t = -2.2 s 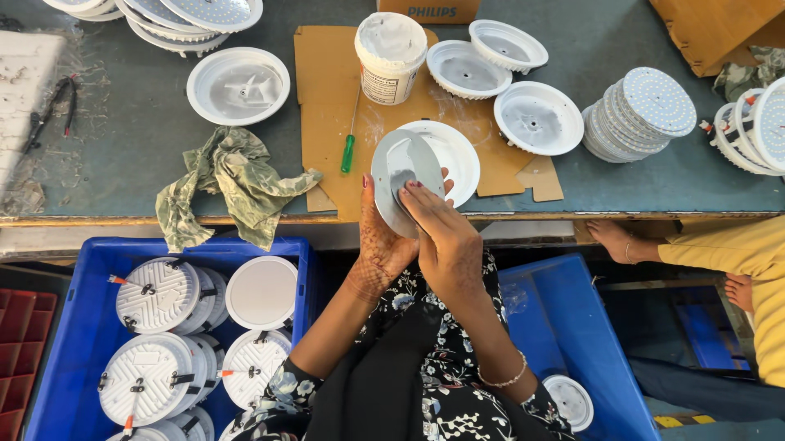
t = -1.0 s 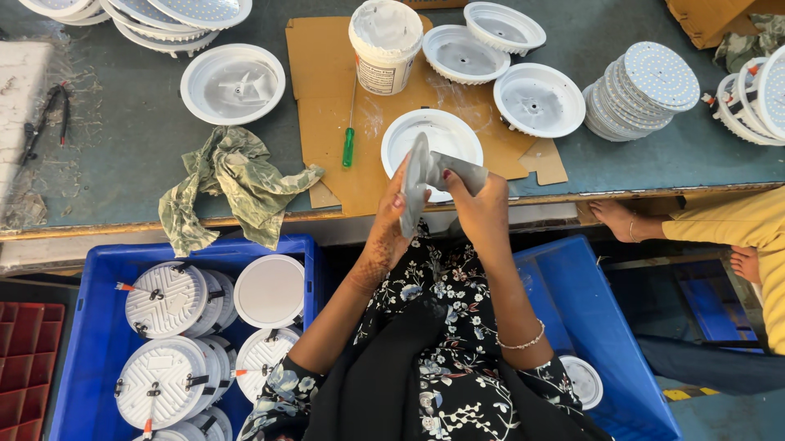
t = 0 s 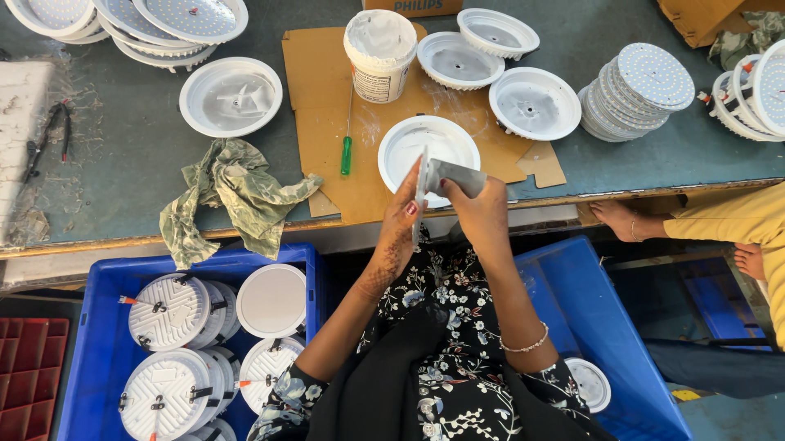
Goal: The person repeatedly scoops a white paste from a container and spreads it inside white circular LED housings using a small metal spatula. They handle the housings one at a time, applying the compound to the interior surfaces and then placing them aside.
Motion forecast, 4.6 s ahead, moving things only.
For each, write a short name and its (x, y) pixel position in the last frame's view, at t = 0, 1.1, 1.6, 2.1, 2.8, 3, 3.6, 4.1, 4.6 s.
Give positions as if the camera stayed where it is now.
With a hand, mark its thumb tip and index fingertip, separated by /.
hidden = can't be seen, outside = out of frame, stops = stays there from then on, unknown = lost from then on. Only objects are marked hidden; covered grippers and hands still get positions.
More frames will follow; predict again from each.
round LED plate: (421, 196) (419, 187) (418, 188) (411, 194) (405, 183) (407, 182) (403, 176) stops
small metal spatula: (455, 179) (439, 171) (436, 224) (425, 238) (433, 201) (435, 216) (431, 183) (445, 195) (441, 182)
left hand: (423, 201)/(420, 157) (396, 172)/(427, 173) (378, 158)/(429, 157) (371, 163)/(422, 161) (376, 173)/(412, 166) (388, 179)/(408, 166) (375, 177)/(409, 161) (377, 177)/(406, 154) (397, 189)/(397, 146)
right hand: (444, 180)/(453, 171) (437, 179)/(430, 156) (435, 220)/(421, 202) (425, 235)/(411, 218) (433, 206)/(429, 191) (428, 220)/(426, 203) (427, 189)/(421, 171) (436, 203)/(435, 189) (429, 187)/(432, 176)

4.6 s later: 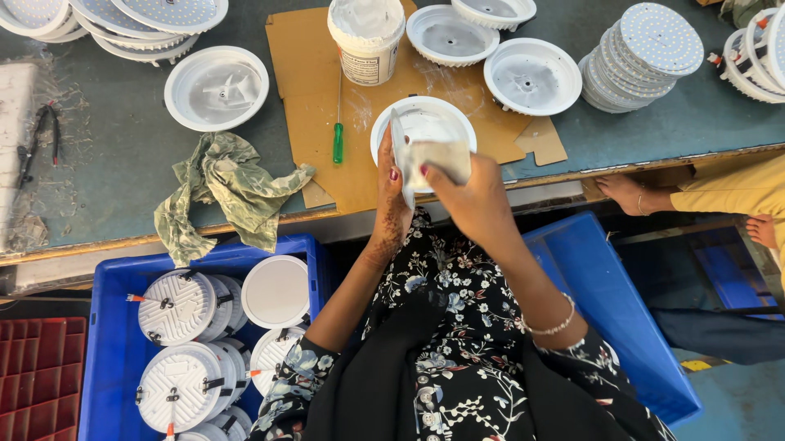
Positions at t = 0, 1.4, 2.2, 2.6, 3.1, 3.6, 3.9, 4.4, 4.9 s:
round LED plate: (401, 157) (406, 163) (391, 158) (381, 131) (391, 161) (374, 163) (391, 135) (529, 10) hidden
small metal spatula: (439, 163) (433, 137) (435, 200) (527, 153) (532, 140) (510, 145) (505, 149) (497, 159) (494, 170)
white round LED housing: (423, 141) (423, 141) (423, 141) (423, 141) (423, 141) (419, 152) (464, 119) (552, 6) hidden
left hand: (394, 173)/(393, 128) (356, 150)/(409, 134) (339, 144)/(403, 122) (379, 131)/(380, 98) (414, 175)/(401, 135) (346, 179)/(336, 171) (354, 151)/(361, 153) outside/(509, 11) outside
right hand: (427, 169)/(429, 157) (434, 151)/(419, 134) (456, 207)/(426, 180) (524, 156)/(520, 142) (529, 145)/(533, 135) (509, 150)/(510, 139) (503, 154)/(503, 142) (494, 162)/(492, 152) (490, 172)/(488, 162)

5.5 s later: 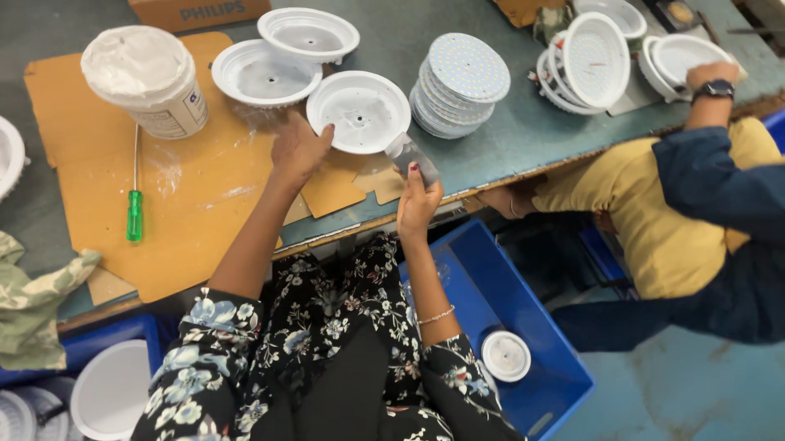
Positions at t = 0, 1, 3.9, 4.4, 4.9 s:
small metal spatula: (411, 159) (255, 14) hidden hidden (245, 39)
white round LED housing: (358, 113) (247, 196) (257, 199) stops
left hand: (329, 119)/(304, 119) (223, 194)/(224, 201) (252, 184)/(249, 205) stops
right hand: (416, 166)/(415, 155) (257, 14)/outside unknown

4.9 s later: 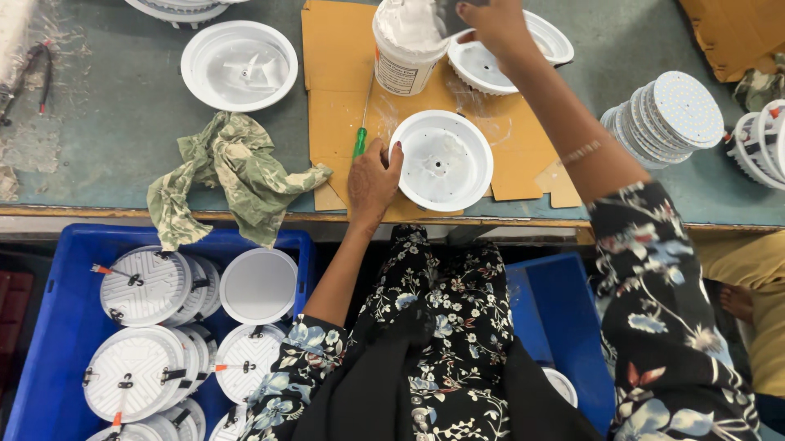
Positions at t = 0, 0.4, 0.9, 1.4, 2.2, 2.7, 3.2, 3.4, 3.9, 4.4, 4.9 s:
small metal spatula: (449, 15) (471, 145) (459, 181) (481, 140) (449, 173) (476, 195) (470, 190) (447, 188) (440, 183) (480, 148) (474, 191)
white round LED housing: (440, 160) (445, 164) (448, 163) (456, 162) stops
left hand: (400, 145)/(387, 164) (405, 141)/(396, 163) (408, 140)/(402, 159) (419, 143)/(412, 158) (423, 141)/(417, 156) (421, 140)/(415, 156) (417, 139)/(414, 155) stops
right hand: outside (479, 153)/(471, 133) (466, 201)/(456, 179) (482, 138)/(488, 145) (458, 176)/(436, 167) (504, 197)/(477, 192) (476, 195)/(474, 188) (448, 195)/(451, 192) (453, 184)/(432, 176) (480, 147)/(465, 140) (478, 193)/(462, 185)

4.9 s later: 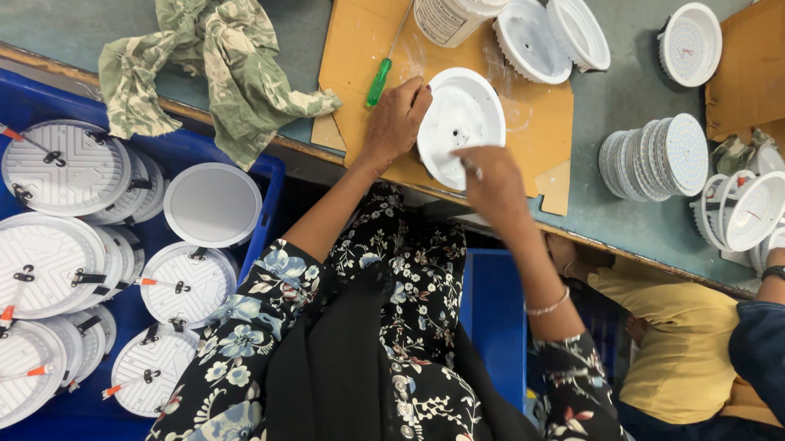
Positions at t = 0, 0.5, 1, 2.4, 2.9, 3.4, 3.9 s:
small metal spatula: (469, 164) (464, 170) (474, 127) (482, 133) (492, 126) (487, 124) (472, 126)
white round LED housing: (460, 127) (460, 130) (460, 130) (461, 127) (461, 127) (475, 101) (475, 101)
left hand: (428, 87)/(418, 102) (429, 87)/(420, 103) (430, 86)/(420, 103) (430, 84)/(421, 101) (425, 80)/(415, 97) (409, 71)/(405, 76) (491, 83)/(489, 44)
right hand: (471, 167)/(458, 155) (469, 172)/(464, 163) (478, 137)/(475, 125) (492, 135)/(488, 121) (490, 127)/(486, 109) (484, 128)/(487, 114) (460, 126)/(460, 111)

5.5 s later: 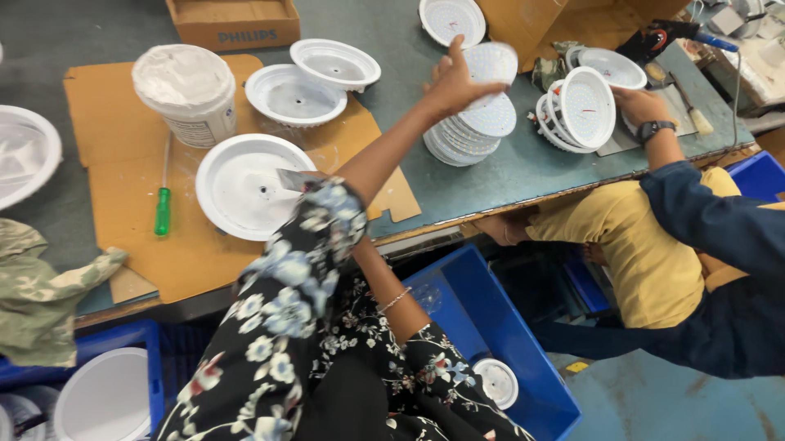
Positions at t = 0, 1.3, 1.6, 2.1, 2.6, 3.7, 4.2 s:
small metal spatula: (300, 180) (223, 57) (239, 45) (252, 107) (246, 206) (309, 203) (310, 214)
round LED plate: (486, 71) (189, 185) (193, 181) (199, 180) (222, 207) (242, 242) (258, 243)
left hand: (517, 87)/(470, 20) (137, 196)/(202, 154) (147, 194)/(205, 153) (149, 190)/(215, 147) (180, 215)/(247, 175) (228, 264)/(258, 194) (269, 264)/(273, 200)
right hand: (395, 124)/(381, 119) (198, 65)/(199, 23) (223, 47)/(234, 21) (270, 117)/(254, 95) (275, 242)/(244, 208) (295, 211)/(303, 201) (293, 222)/(301, 210)

